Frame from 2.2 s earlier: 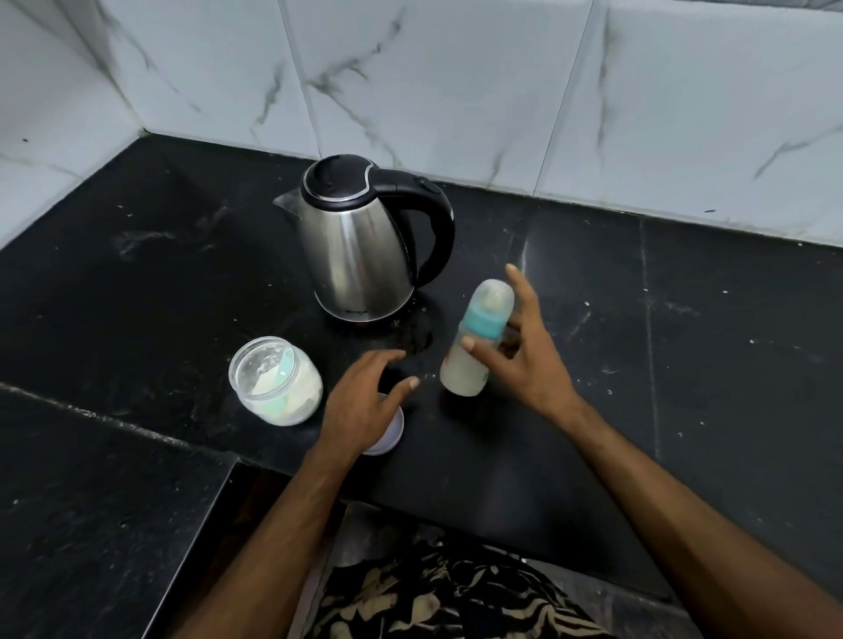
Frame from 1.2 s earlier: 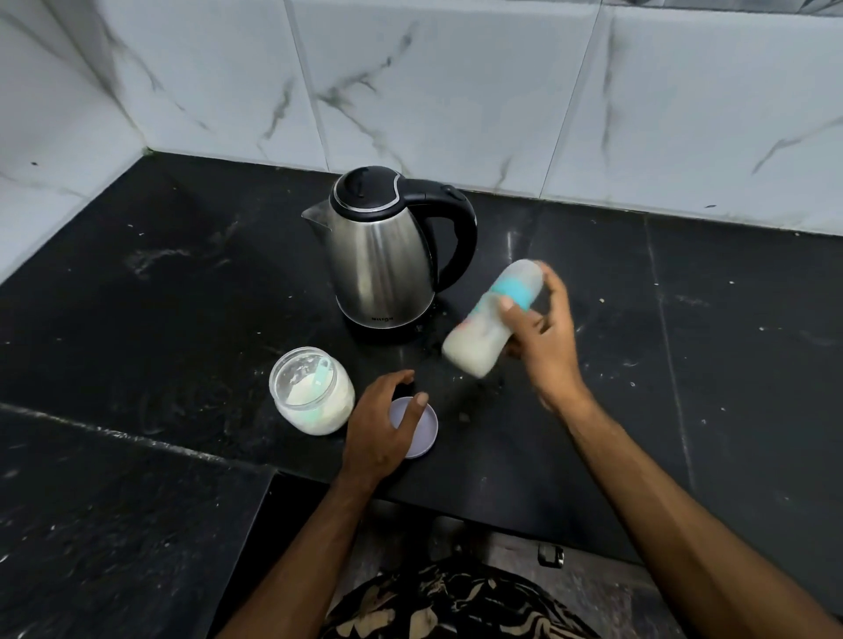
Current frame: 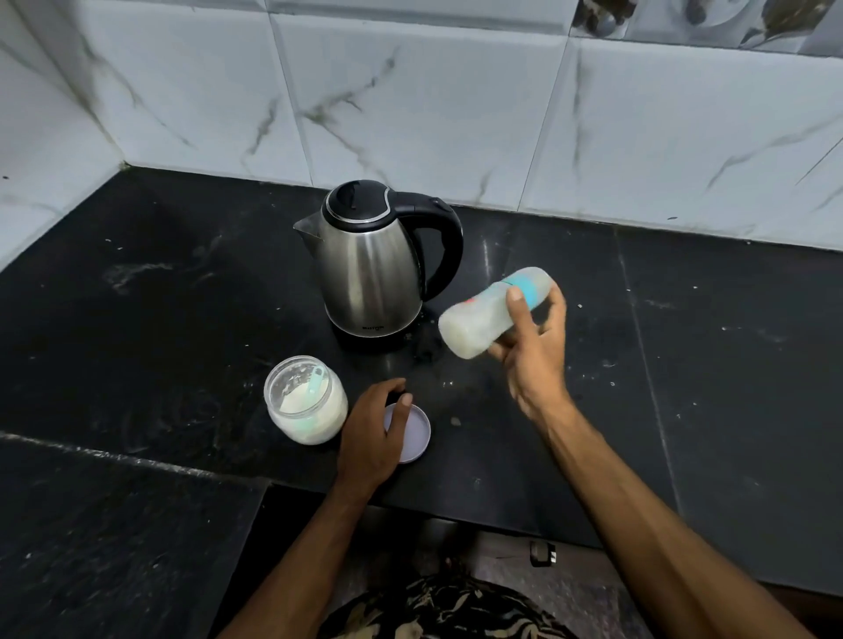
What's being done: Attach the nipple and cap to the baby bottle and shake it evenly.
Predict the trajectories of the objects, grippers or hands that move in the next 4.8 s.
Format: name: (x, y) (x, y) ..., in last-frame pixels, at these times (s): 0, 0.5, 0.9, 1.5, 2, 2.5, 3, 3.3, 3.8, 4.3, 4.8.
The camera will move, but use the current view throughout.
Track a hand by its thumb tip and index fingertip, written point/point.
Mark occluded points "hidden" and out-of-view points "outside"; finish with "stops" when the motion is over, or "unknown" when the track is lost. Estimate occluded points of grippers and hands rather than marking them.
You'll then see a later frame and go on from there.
baby bottle with turquoise collar: (494, 314) (450, 356) (446, 369) (494, 305) (452, 347) (463, 338) (493, 298) (473, 308) (496, 297) (462, 347) (477, 309)
right hand: (500, 298)/(526, 279) (456, 335)/(482, 290) (449, 352)/(467, 301) (499, 289)/(528, 264) (459, 329)/(478, 280) (464, 329)/(486, 275) (502, 284)/(524, 259) (480, 293)/(505, 251) (502, 287)/(531, 250) (466, 339)/(483, 282) (488, 293)/(509, 255)

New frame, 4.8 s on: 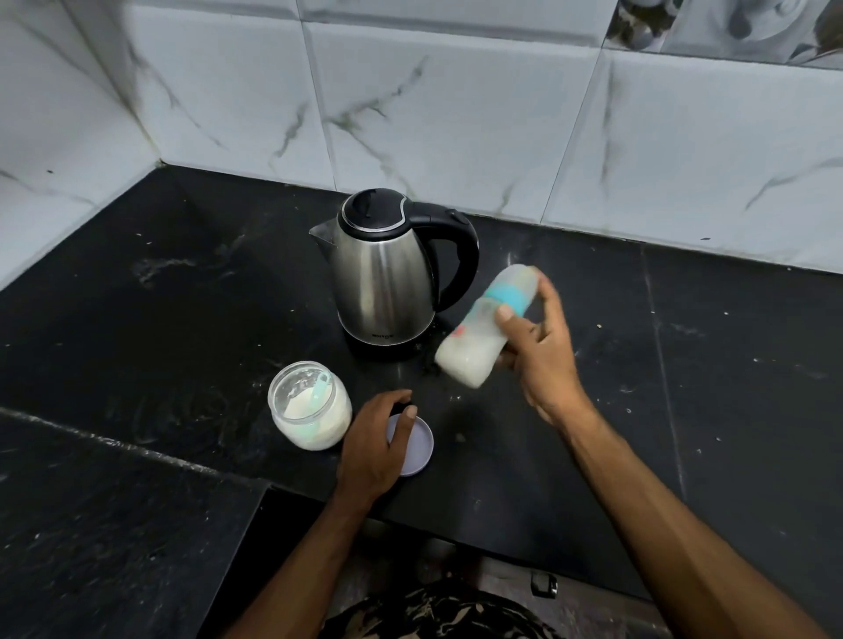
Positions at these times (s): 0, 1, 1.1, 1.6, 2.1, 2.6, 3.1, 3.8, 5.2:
baby bottle with turquoise collar: (487, 325) (450, 385) (471, 350) (503, 313) (459, 365) (468, 354) (491, 324) (482, 335) (448, 384)
right hand: (499, 310)/(524, 271) (454, 380)/(469, 313) (477, 340)/(503, 287) (510, 302)/(538, 273) (466, 351)/(487, 296) (478, 343)/(500, 291) (502, 314)/(525, 284) (487, 320)/(517, 284) (452, 376)/(471, 313)

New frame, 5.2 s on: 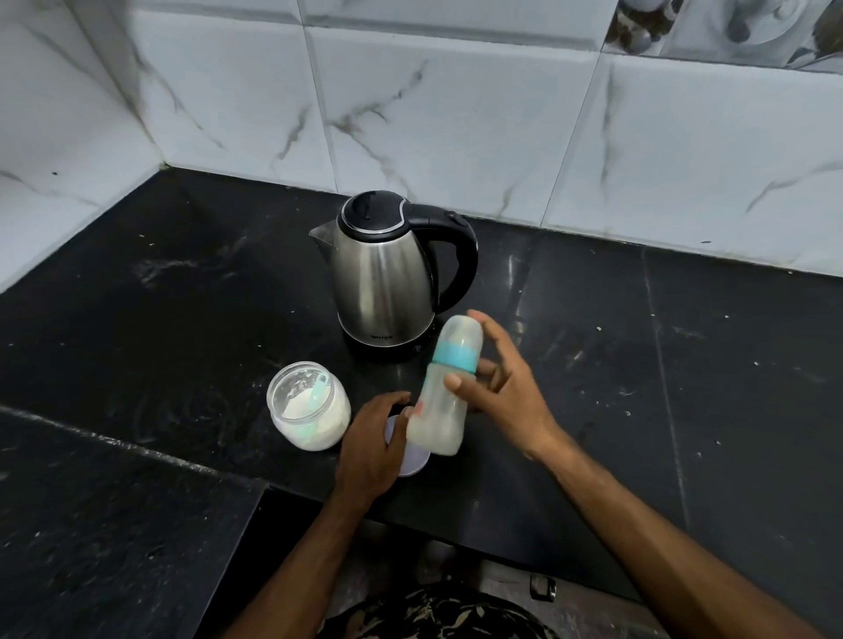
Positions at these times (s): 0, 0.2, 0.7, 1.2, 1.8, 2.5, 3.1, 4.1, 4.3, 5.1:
baby bottle with turquoise collar: (445, 385) (500, 323) (447, 382) (451, 367) (455, 374) (484, 335) (453, 366) (448, 381) (485, 330) (480, 337)
right hand: (450, 377)/(469, 314) (506, 313)/(535, 283) (448, 368)/(471, 312) (453, 356)/(478, 300) (464, 358)/(487, 309) (492, 323)/(521, 294) (460, 355)/(480, 301) (456, 366)/(475, 312) (493, 313)/(520, 279) (493, 322)/(517, 286)

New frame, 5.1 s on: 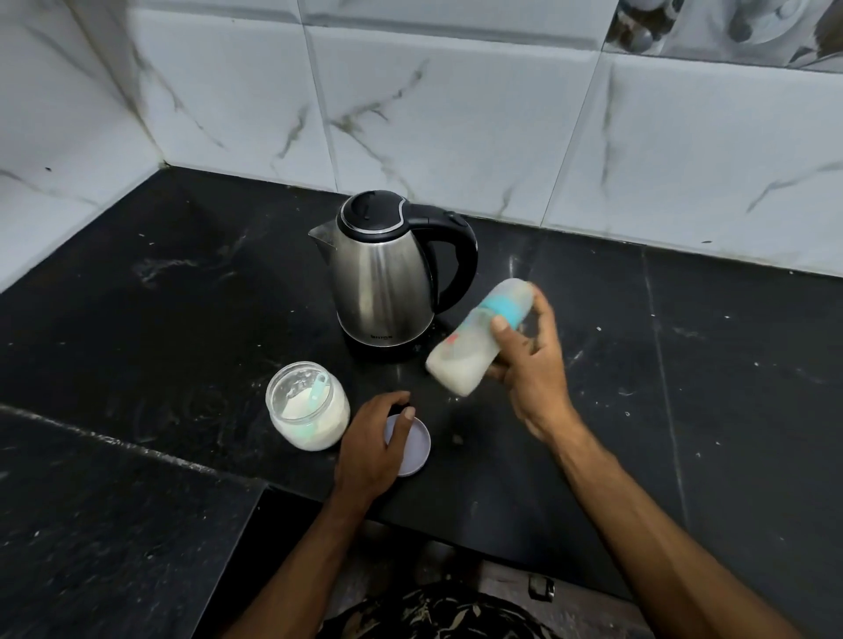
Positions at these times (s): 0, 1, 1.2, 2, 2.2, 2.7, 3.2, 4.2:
baby bottle with turquoise collar: (479, 337) (441, 391) (493, 324) (460, 344) (465, 338) (478, 331) (448, 382) (479, 341)
right hand: (492, 322)/(516, 287) (447, 384)/(462, 321) (502, 312)/(528, 281) (460, 347)/(488, 281) (468, 340)/(495, 275) (487, 311)/(517, 280) (452, 376)/(470, 314) (492, 330)/(514, 294)

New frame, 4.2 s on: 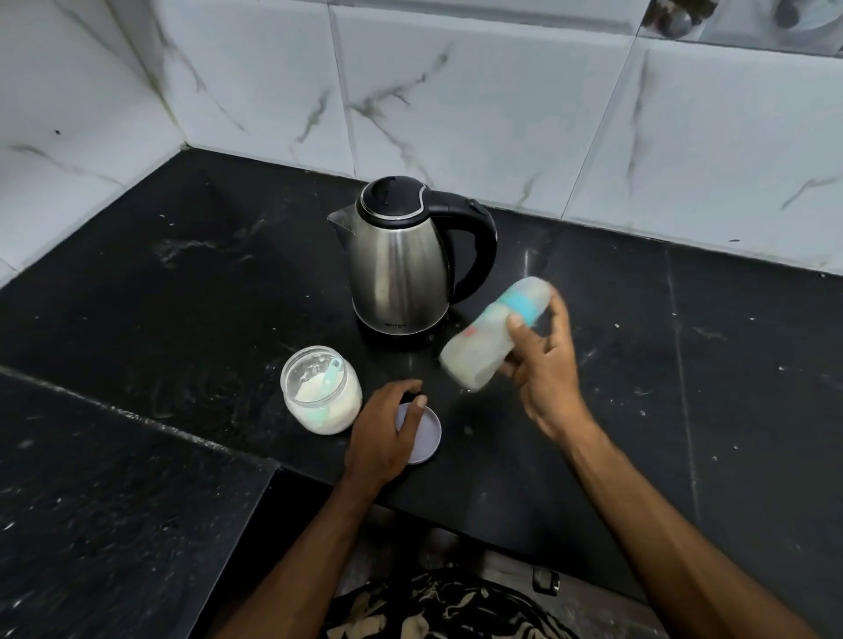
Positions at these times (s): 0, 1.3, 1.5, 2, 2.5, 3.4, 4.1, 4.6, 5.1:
baby bottle with turquoise collar: (495, 332) (466, 365) (515, 312) (458, 373) (469, 351) (505, 314) (495, 320) (492, 332) (450, 380)
right hand: (509, 321)/(532, 286) (471, 356)/(489, 298) (523, 299)/(549, 271) (460, 360)/(484, 301) (471, 340)/(499, 288) (512, 297)/(539, 276) (511, 305)/(530, 272) (503, 316)/(524, 283) (456, 372)/(470, 311)

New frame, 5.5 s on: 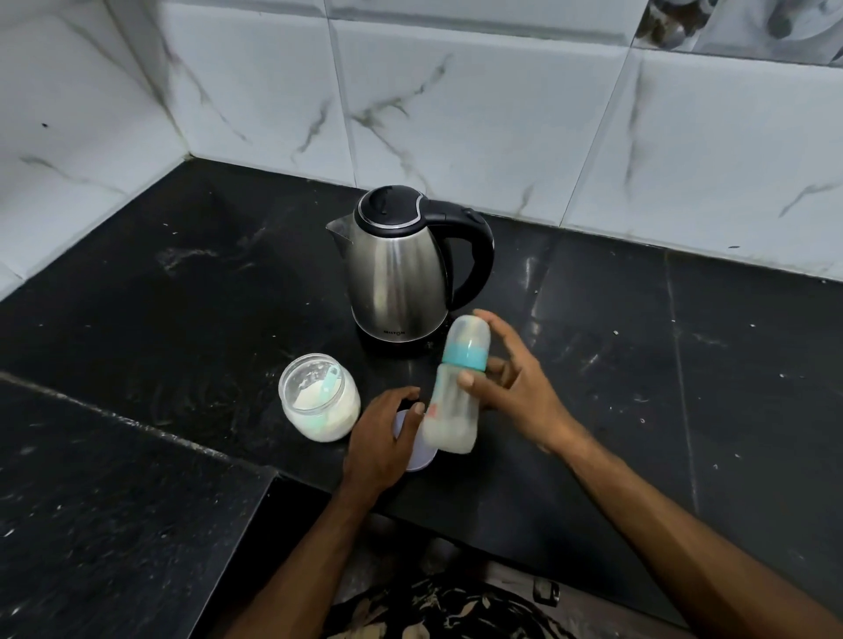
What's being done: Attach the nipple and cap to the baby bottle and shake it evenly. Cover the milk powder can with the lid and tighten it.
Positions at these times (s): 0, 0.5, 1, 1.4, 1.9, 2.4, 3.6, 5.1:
baby bottle with turquoise collar: (457, 385) (501, 333) (468, 326) (463, 333) stops
round lavender lid: (410, 440) (410, 440) (410, 440) (410, 440) (410, 440) (412, 443) (321, 375) (305, 381)
left hand: (418, 404)/(416, 393) (417, 404)/(417, 393) (417, 403)/(416, 392) (417, 402)/(416, 392) (415, 398)/(415, 390) (434, 471)/(411, 404) (313, 433)/(276, 408) (346, 419)/(296, 365)
right hand: (462, 379)/(474, 315) (508, 316)/(535, 289) (459, 338)/(492, 269) (451, 350)/(472, 283) (461, 364)/(488, 305) (452, 419)/(457, 394) (322, 406)/(290, 348) (291, 408)/(305, 336)

